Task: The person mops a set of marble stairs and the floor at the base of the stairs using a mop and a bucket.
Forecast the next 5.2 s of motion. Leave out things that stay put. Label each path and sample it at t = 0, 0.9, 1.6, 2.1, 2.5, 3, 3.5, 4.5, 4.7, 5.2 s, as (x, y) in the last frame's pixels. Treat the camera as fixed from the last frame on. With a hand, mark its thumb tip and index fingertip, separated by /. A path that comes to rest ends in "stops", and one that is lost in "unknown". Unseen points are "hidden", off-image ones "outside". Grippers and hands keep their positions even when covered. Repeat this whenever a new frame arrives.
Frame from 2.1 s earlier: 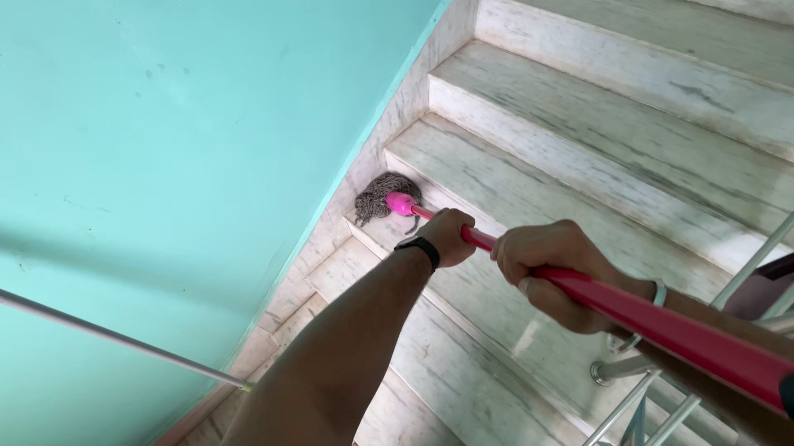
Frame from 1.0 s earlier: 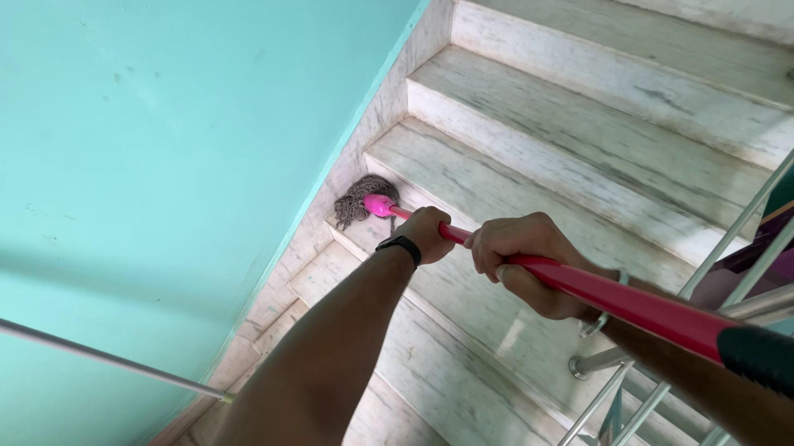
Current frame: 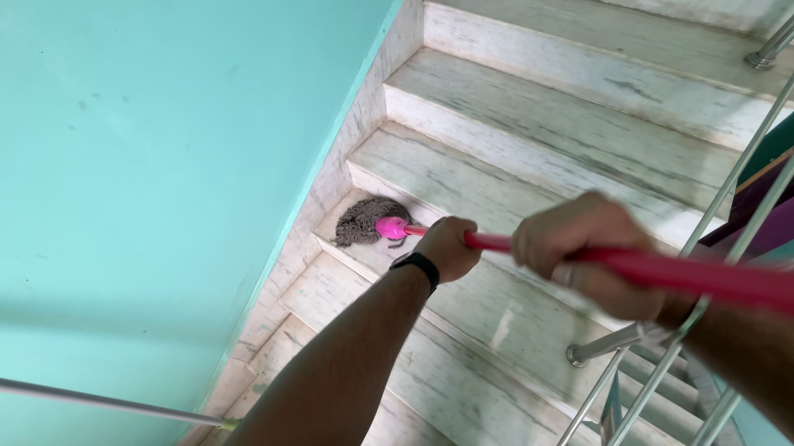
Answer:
red-handled string mop with pink head: (481, 242) (461, 251) (668, 437) outside (493, 340) (461, 263) (520, 355) (453, 281) (461, 301) (483, 342)
left hand: (474, 244)/(470, 246) (464, 249)/(458, 246) (653, 426)/(636, 420) outside (492, 333)/(525, 309) (501, 282)/(498, 289) (547, 371)/(543, 368) (469, 285)/(468, 283) (469, 294)/(469, 290) (509, 354)/(509, 357)
right hand: (566, 279)/(581, 283) (525, 313)/(543, 311) outside outside (454, 319)/(482, 342) (488, 292)/(490, 287) (531, 326)/(533, 321) (473, 275)/(476, 266) (477, 281)/(480, 273) (505, 341)/(516, 333)

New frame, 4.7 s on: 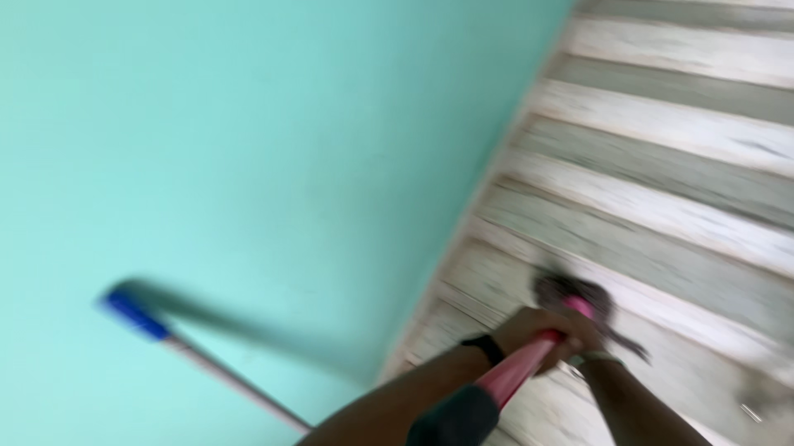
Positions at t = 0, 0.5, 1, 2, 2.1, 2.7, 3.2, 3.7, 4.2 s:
red-handled string mop with pink head: (543, 344) (580, 383) (571, 396) (437, 342) (455, 353) (568, 393) (598, 416) (568, 359) (469, 320)
left hand: (564, 337)/(560, 333) (628, 391)/(629, 394) (616, 406)/(615, 407) (458, 340)/(452, 340) (474, 357)/(468, 357) (609, 414)/(608, 414) (633, 435)/(636, 437) (596, 370)/(597, 375) (498, 323)/(500, 323)
right hand: (545, 323)/(546, 314) (592, 380)/(601, 370) (591, 380)/(596, 378) (426, 305)/(425, 309) (439, 317)/(441, 316) (575, 387)/(583, 380) (621, 416)/(629, 422) (589, 360)/(598, 359) (470, 305)/(476, 299)

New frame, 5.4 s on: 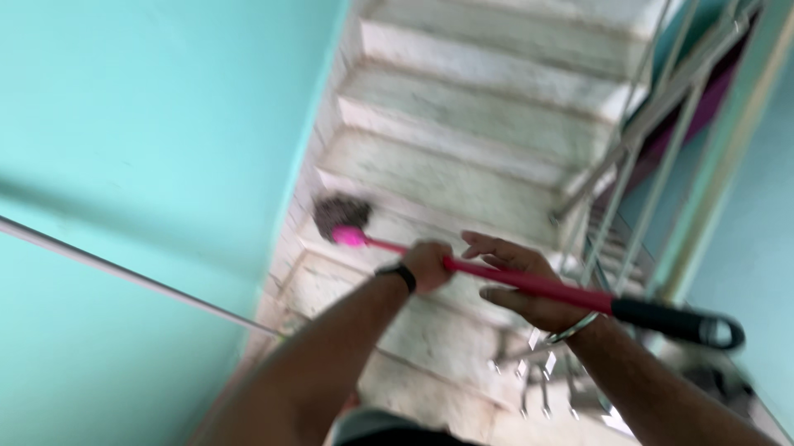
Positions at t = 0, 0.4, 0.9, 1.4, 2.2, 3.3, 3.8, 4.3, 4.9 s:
red-handled string mop with pink head: (457, 265) (460, 298) (474, 313) (484, 299) (487, 297) (479, 290) (491, 293) (498, 311) (469, 299)
left hand: (453, 270)/(447, 270) (454, 301)/(449, 296) (467, 317)/(466, 313) (470, 303)/(446, 281) (469, 287)/(459, 289) (458, 285)/(450, 279) (475, 294)/(469, 290) (477, 311)/(476, 309) (452, 305)/(448, 297)
right hand: (480, 303)/(465, 250) (504, 322)/(505, 334) (527, 335)/(518, 338) (537, 313)/(536, 312) (561, 328)/(571, 330) (546, 334)/(566, 322) (552, 319)/(575, 315) (563, 359)/(590, 350) (527, 346)/(543, 336)

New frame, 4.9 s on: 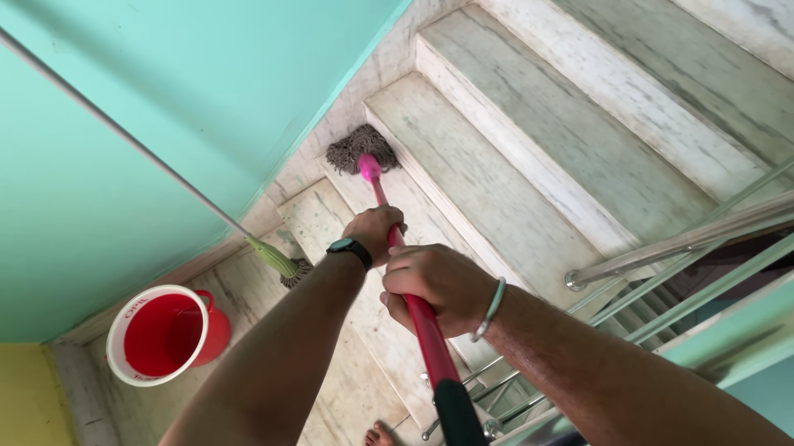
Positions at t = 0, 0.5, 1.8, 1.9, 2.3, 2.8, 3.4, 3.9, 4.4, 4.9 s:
red-handled string mop with pink head: (396, 238) (401, 225) (411, 261) (408, 256) (408, 233) (430, 216) (436, 228) (437, 215) (435, 230) (433, 232)
left hand: (398, 242)/(400, 232) (403, 228)/(404, 222) (420, 254)/(418, 248) (419, 250)/(415, 246) (419, 230)/(416, 223) (443, 228)/(438, 217) (441, 244)/(441, 241) (444, 221)/(445, 216) (444, 242)/(440, 234) (436, 229)/(436, 224)
right hand: (390, 302)/(412, 301) (397, 266)/(411, 273) (410, 331)/(440, 332) (411, 317)/(430, 326) (414, 294)/(430, 296) (441, 264)/(465, 262) (483, 332)/(506, 305) (472, 310)/(489, 298) (488, 331)/(502, 300) (477, 328)/(484, 309)

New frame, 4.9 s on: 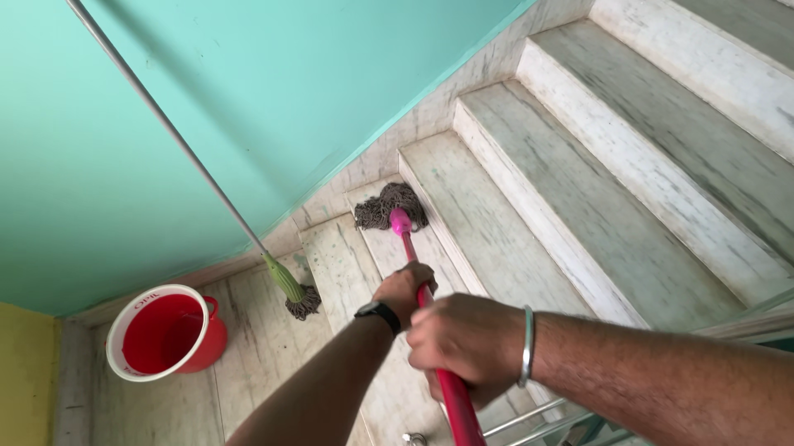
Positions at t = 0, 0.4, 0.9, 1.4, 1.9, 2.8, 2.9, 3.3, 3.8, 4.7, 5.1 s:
red-handled string mop with pink head: (423, 294) (423, 296) (408, 282) (440, 246) (444, 258) (427, 278) (420, 269) (430, 255) (427, 277) (438, 276) (433, 280)
left hand: (430, 294)/(430, 289) (434, 295)/(434, 293) (407, 281)/(413, 275) (475, 258)/(469, 227) (472, 276)/(467, 259) (583, 363)/(535, 375) (562, 341)/(526, 345) (466, 328)/(455, 228) (432, 277)/(436, 264) (441, 271)/(436, 260) (438, 271)/(432, 261)
right hand: (443, 391)/(452, 372) (437, 401)/(449, 377) outside/(456, 420) (436, 283)/(455, 288) (447, 293)/(472, 293) (445, 304)/(456, 306) (451, 302)/(461, 304) (425, 258)/(433, 260) (405, 303)/(420, 298) (426, 296)/(440, 296) (436, 300)/(439, 306)

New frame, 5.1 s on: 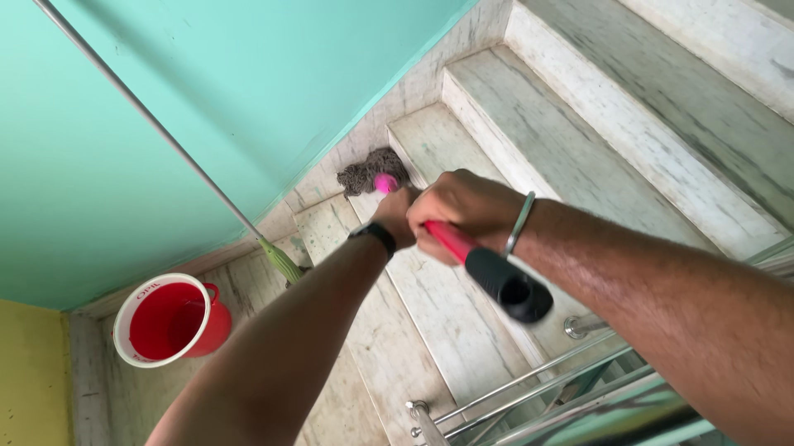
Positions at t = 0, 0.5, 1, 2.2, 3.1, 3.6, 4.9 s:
red-handled string mop with pink head: (431, 225) (445, 211) (433, 245) (430, 236) (435, 224) (424, 223) (434, 232)
left hand: (435, 220)/(428, 211) (444, 211)/(438, 205) (438, 244)/(430, 229) (436, 229)/(431, 221) (438, 234)/(435, 228) (432, 251)/(430, 243) (435, 237)/(433, 233)
right hand: (434, 240)/(437, 245) (436, 215)/(439, 222) (432, 269)/(445, 265) (438, 247)/(447, 246) (448, 276)/(456, 263) (442, 297)/(474, 275) (466, 301)/(446, 283)

